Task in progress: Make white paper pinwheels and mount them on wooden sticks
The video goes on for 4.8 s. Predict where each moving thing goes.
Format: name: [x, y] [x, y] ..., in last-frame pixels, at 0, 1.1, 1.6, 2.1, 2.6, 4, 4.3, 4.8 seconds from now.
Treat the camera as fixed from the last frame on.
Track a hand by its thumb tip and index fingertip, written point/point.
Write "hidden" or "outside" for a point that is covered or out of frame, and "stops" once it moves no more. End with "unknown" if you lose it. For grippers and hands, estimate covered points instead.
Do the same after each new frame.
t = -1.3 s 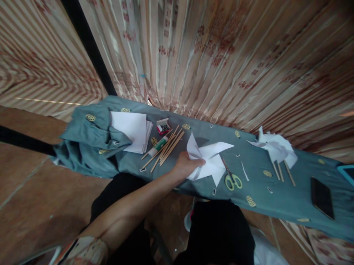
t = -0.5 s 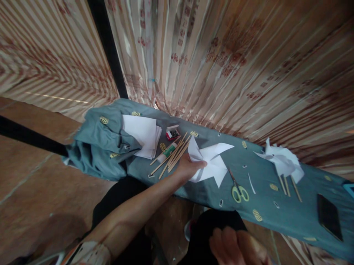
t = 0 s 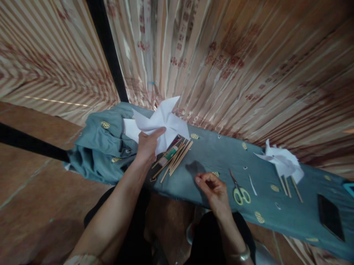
white paper pinwheel: [164, 126] [152, 123] [153, 123] [159, 124] [196, 147] [214, 157] [215, 159] [217, 161]
small metal thumbtack: hidden hidden hidden [191, 146] [218, 181] [216, 180] [217, 184] [225, 185]
left hand: [169, 129]/[163, 127] [154, 124]/[149, 120] [155, 124]/[150, 119] [162, 127]/[157, 123] [201, 149]/[195, 147] [215, 160]/[212, 155] [217, 162]/[212, 157] [218, 163]/[214, 159]
right hand: [196, 178]/[200, 186] [173, 137]/[171, 137] [175, 136]/[171, 138] [192, 145]/[192, 147] [220, 184]/[216, 182] [220, 183]/[215, 181] [220, 185]/[216, 184] [224, 191]/[221, 193]

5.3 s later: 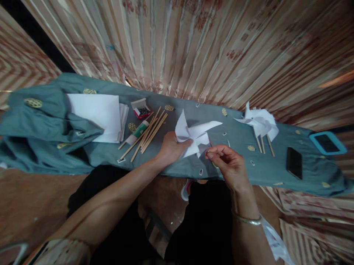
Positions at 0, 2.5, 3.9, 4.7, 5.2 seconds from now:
white paper pinwheel: [194, 138] [194, 144] [197, 147] [195, 148] [194, 148]
small metal thumbtack: [207, 153] [195, 147] [198, 147] hidden hidden
left hand: [193, 141]/[192, 141] [194, 146]/[193, 145] [198, 148]/[194, 142] [196, 150]/[192, 146] [197, 150]/[192, 148]
right hand: [208, 153]/[208, 153] [196, 149]/[196, 149] [204, 146]/[207, 133] [196, 151]/[201, 137] [197, 150]/[201, 137]

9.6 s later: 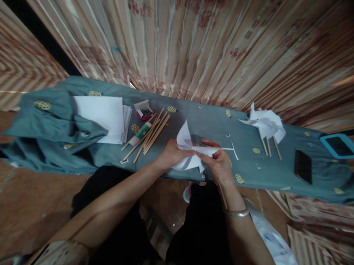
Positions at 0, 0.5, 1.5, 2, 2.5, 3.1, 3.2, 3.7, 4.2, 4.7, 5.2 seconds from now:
white paper pinwheel: [195, 152] [193, 151] [202, 150] [206, 154] [202, 170] [222, 171] [224, 172] [229, 171] [229, 172] [227, 171] [215, 158]
wooden stick: hidden hidden hidden [160, 132] [189, 141] [205, 150] [208, 151] [214, 153] [216, 156] [216, 156] [193, 161]
left hand: [199, 153]/[194, 147] [196, 153]/[193, 148] [151, 129]/[154, 129] [160, 134]/[161, 135] [178, 150]/[178, 149] [188, 159]/[185, 166] [189, 160]/[185, 169] [194, 164]/[191, 172] [192, 165]/[189, 174] [192, 166]/[189, 175] [193, 164]/[190, 169]
right hand: [194, 153]/[202, 142] [193, 153]/[198, 143] [203, 151]/[205, 146] [207, 156]/[209, 148] [211, 171]/[215, 153] [234, 174]/[240, 153] [237, 174]/[242, 153] [240, 174]/[250, 155] [240, 173]/[249, 155] [238, 172]/[247, 155] [224, 154]/[226, 146]

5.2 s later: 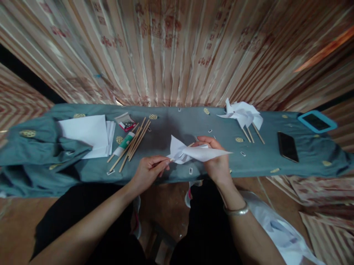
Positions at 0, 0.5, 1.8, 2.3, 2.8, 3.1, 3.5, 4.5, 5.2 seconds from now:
white paper pinwheel: [190, 152] [171, 168] [174, 164] stops
wooden stick: [172, 160] [157, 203] [164, 200] [163, 196] [164, 201] [165, 200] [166, 198] [165, 193] [165, 192]
left hand: [171, 162]/[172, 168] [166, 190]/[168, 195] [169, 186]/[174, 191] [168, 184]/[173, 192] [168, 185]/[173, 190] [169, 185]/[174, 190] [169, 184]/[174, 196] [168, 183]/[171, 198] [167, 180]/[172, 198]
right hand: [195, 147]/[199, 140] [176, 164]/[174, 158] [176, 162]/[172, 158] [176, 163]/[172, 158] [174, 165]/[170, 157] [176, 163]/[173, 156] [174, 163]/[173, 159] [175, 163]/[176, 159] [175, 163]/[176, 159]

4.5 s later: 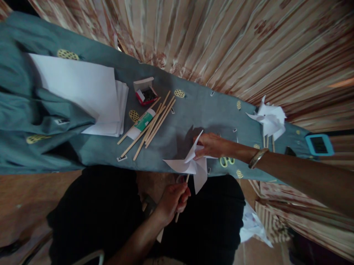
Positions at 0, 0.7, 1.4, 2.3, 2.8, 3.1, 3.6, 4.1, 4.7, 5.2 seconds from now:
white paper pinwheel: [192, 160] [192, 160] [193, 160] [193, 158] [198, 159] [205, 158] [243, 150] [247, 122] [237, 125] [242, 123]
small metal thumbtack: hidden hidden hidden hidden [198, 159] [205, 157] [244, 149] [248, 121] [237, 125] [242, 122]
wooden stick: [184, 191] [185, 191] [186, 191] [183, 185] [187, 192] [193, 192] [219, 204] [221, 162] [211, 162] [216, 160]
left hand: [191, 182]/[188, 196] [191, 181]/[189, 196] [192, 180]/[191, 195] [188, 182]/[187, 193] [194, 187]/[191, 195] [201, 189]/[199, 197] [240, 195]/[226, 199] [239, 148]/[228, 160] [226, 151]/[220, 160] [229, 158]/[217, 158]
right hand: [194, 158]/[195, 153] [194, 158]/[195, 153] [194, 156]/[194, 153] [195, 159]/[192, 153] [201, 151]/[200, 145] [230, 151]/[230, 140] [247, 179]/[238, 167] [234, 147]/[225, 142] [224, 146]/[218, 142] [229, 143]/[222, 139]

